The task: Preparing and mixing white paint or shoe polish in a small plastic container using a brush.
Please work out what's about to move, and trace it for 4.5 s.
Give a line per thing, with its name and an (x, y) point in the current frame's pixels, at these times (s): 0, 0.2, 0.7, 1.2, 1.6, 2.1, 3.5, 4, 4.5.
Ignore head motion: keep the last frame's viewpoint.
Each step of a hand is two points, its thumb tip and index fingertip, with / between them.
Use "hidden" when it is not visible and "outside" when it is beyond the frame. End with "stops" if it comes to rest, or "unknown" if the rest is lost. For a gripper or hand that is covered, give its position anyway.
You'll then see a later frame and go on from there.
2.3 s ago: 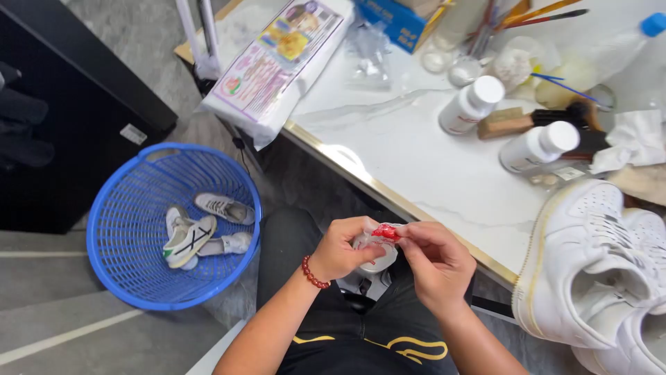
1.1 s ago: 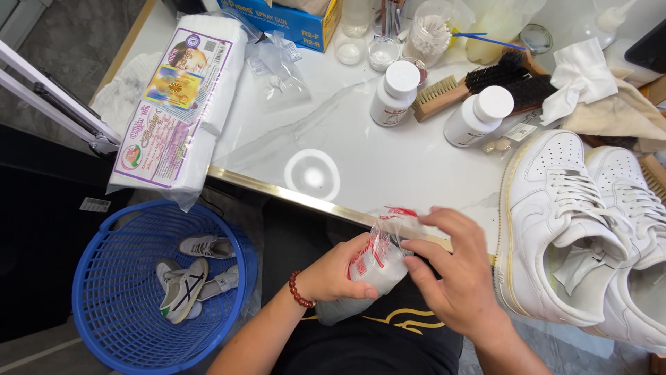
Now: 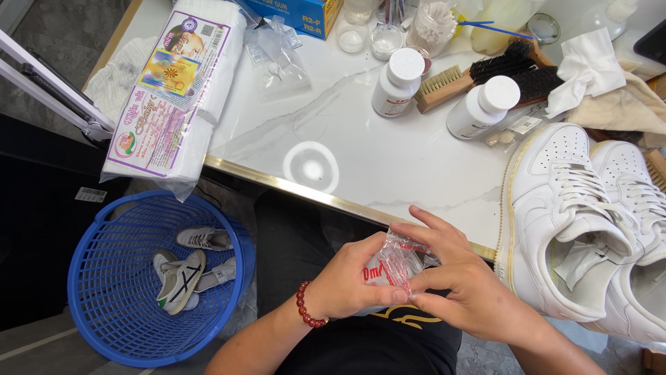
clear plastic sleeve of cups with red print: (390, 269) (387, 268) (392, 269) (386, 265) (356, 264) (302, 266) hidden hidden hidden
small clear plastic cup: hidden hidden hidden (403, 263) (467, 217) (403, 195) (368, 191) (399, 182) (412, 189)
left hand: (403, 298)/(399, 259) (401, 289)/(402, 247) (410, 299)/(408, 246) (402, 290)/(404, 241) (359, 275)/(376, 243) (293, 280)/(293, 270) (313, 172)/(312, 163) (362, 205)/(363, 187) (406, 142)/(410, 84)
right hand: (410, 303)/(405, 295) (417, 296)/(399, 288) (411, 295)/(404, 287) (418, 293)/(412, 288) (469, 234)/(468, 234) (394, 212)/(420, 170) (365, 209)/(377, 169) (391, 195)/(411, 154) (395, 210)/(420, 168)

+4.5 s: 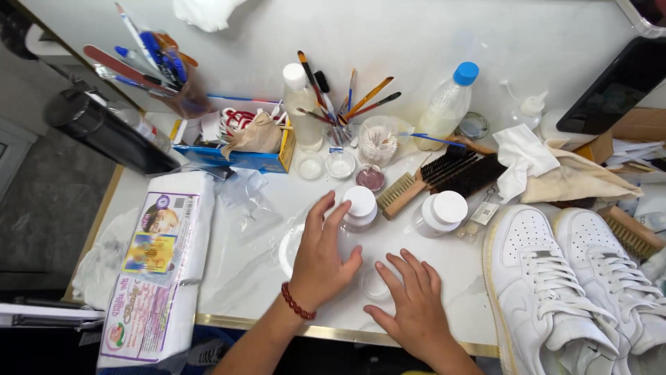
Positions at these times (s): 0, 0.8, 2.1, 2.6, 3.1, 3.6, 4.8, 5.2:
blue paintbrush with orange bristles: hidden (346, 89) hidden (352, 62) (399, 231) (414, 310) (478, 282) (395, 223)
left hand: (359, 246)/(346, 199) (363, 238)/(334, 188) (366, 81)/(351, 72) (340, 27)/(317, 12) (369, 184)/(357, 157) (341, 297)/(355, 299) (324, 239)/(323, 230) (368, 235)/(347, 195)
right hand: (368, 310)/(379, 265) (402, 288)/(412, 263) (417, 294)/(420, 269) (411, 296)/(415, 274) (417, 307)/(421, 271) (453, 310)/(425, 303) (516, 274)/(500, 269) (382, 213)/(386, 204)

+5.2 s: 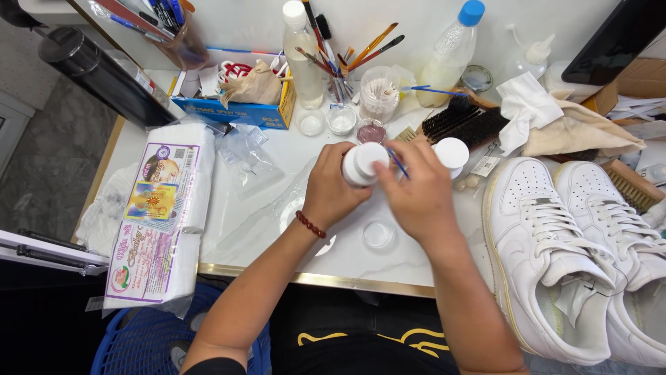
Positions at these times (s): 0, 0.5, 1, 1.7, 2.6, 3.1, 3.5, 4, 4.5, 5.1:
blue paintbrush with orange bristles: (398, 164) (367, 196) (373, 217) (387, 169) (387, 152) (405, 173) (387, 169) (405, 167) (379, 170) (468, 178)
white plastic bottle with label: (359, 170) (353, 221) (336, 233) (346, 214) (360, 195) (361, 208) (353, 188) (344, 195) (332, 186) (334, 184)
white screw cap: (371, 158) (366, 200) (346, 205) (354, 177) (367, 158) (373, 183) (367, 172) (376, 166) (364, 176) (365, 176)
white plastic bottle with label: (447, 167) (447, 167) (447, 167) (447, 167) (447, 167) (447, 167) (447, 167) (447, 167) (447, 167) (444, 180)
white screw cap: (452, 153) (452, 153) (452, 153) (452, 153) (452, 153) (452, 153) (452, 153) (452, 153) (452, 153) (461, 173)
left hand: (372, 186)/(354, 149) (360, 240)/(371, 203) (329, 249)/(365, 209) (338, 224)/(372, 197) (349, 190)/(361, 169) (349, 211)/(371, 170) (367, 209)/(356, 162) (349, 219)/(353, 173) (341, 205)/(334, 164) (343, 212)/(312, 167)
right hand: (386, 152)/(390, 146) (345, 202)/(362, 186) (363, 229)/(331, 189) (367, 186)/(341, 171) (352, 171)/(364, 136) (374, 200)/(358, 162) (356, 190)/(367, 152) (376, 188)/(368, 148) (365, 192)/(376, 170) (431, 172)/(463, 167)

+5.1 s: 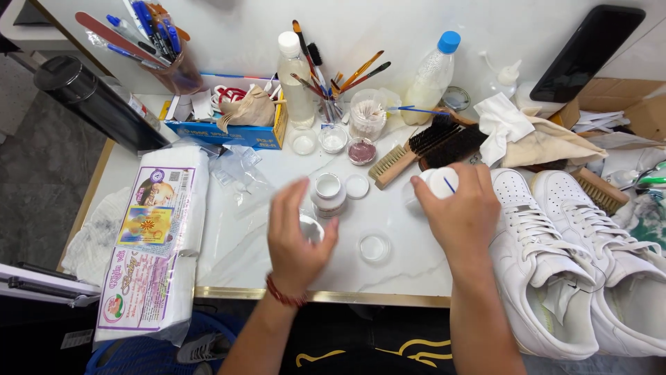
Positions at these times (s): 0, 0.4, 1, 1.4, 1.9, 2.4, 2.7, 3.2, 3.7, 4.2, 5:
blue paintbrush with orange bristles: (451, 186) (396, 301) (401, 370) (368, 305) (373, 297) (406, 213) (393, 209) (412, 227) (436, 248) (424, 239) (413, 243)
white plastic bottle with label: (429, 190) (371, 298) (343, 337) (337, 299) (333, 287) (322, 274) (322, 271) (316, 259) (326, 257) (329, 264) (341, 241)
white screw cap: (444, 182) (387, 287) (359, 332) (352, 292) (354, 279) (396, 211) (379, 203) stops
left hand: (337, 225)/(305, 183) (401, 311)/(378, 265) outside/(374, 331) (349, 323)/(350, 273) (345, 311)/(342, 258) (338, 294)/(334, 251) (332, 289)/(331, 247) (335, 275)/(322, 231) (335, 265)/(329, 232) (337, 274)/(332, 240) (334, 253)/(343, 219)
right hand: (416, 182)/(445, 176) (361, 288)/(390, 273) outside/(363, 362) (346, 308)/(345, 271) (353, 299)/(343, 263) (384, 223)/(396, 194) (372, 220)/(387, 190) (410, 209)/(414, 212) (416, 220)/(414, 223) (402, 228)/(404, 217) (415, 257)/(409, 229)

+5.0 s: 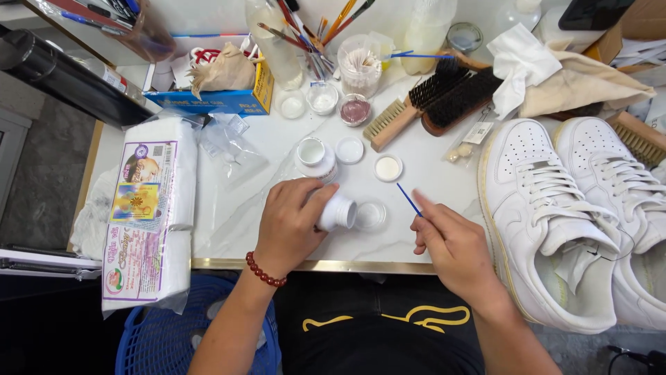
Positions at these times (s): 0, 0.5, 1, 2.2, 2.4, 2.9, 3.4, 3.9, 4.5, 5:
blue paintbrush with orange bristles: (416, 209) (448, 223) (431, 225) (434, 225) (439, 235) (415, 212) stops
white plastic bottle with label: (332, 210) (340, 210) (348, 210) (350, 207) (350, 206) (359, 205) (367, 206) stops
left hand: (330, 223)/(335, 187) (329, 214)/(344, 185) (338, 206)/(354, 186) (343, 217)/(355, 186) (347, 220)/(353, 184) (341, 209)/(364, 186) (348, 201)/(374, 188) (353, 199)/(375, 186) (342, 208)/(373, 189) (346, 206)/(375, 190)
right hand: (418, 225)/(412, 195) (424, 217)/(416, 212) (422, 213)/(412, 220) (432, 221)/(432, 222) (440, 229)/(434, 227) (408, 210)/(404, 214) (414, 210)/(409, 215) (417, 208)/(412, 212) (411, 211)/(407, 218) (417, 209)/(411, 216)

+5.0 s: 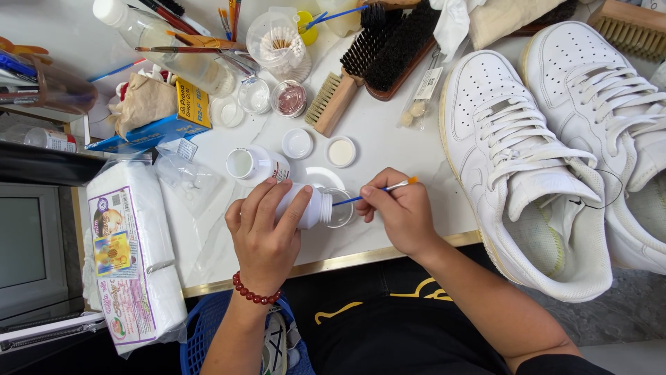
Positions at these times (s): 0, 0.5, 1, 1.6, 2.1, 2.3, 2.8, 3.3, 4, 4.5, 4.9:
blue paintbrush with orange bristles: (370, 194) (372, 194) (378, 195) (380, 191) (379, 191) (366, 202) (377, 190) (385, 196) (351, 206) (348, 204) (345, 207)
white plastic bottle with label: (306, 206) (305, 206) (303, 207) (301, 208) (300, 209) (298, 209) (302, 207) (299, 210) (267, 222) (256, 219) (256, 219)
left hand: (289, 211)/(307, 188) (286, 213)/(306, 190) (283, 217)/(303, 190) (283, 214)/(302, 191) (287, 217)/(297, 192) (291, 220)/(293, 192) (287, 213)/(299, 191) (288, 217)/(295, 193) (294, 230)/(247, 202) (291, 236)/(218, 217) (339, 241)/(295, 205)
right hand: (367, 190)/(364, 198) (371, 188)/(369, 197) (378, 187)/(375, 196) (381, 183)/(378, 193) (380, 184)/(376, 192) (354, 199)/(351, 201) (374, 182)/(371, 191) (388, 187)/(387, 195) (340, 198)/(347, 207) (344, 198)/(347, 207) (340, 203)/(345, 209)

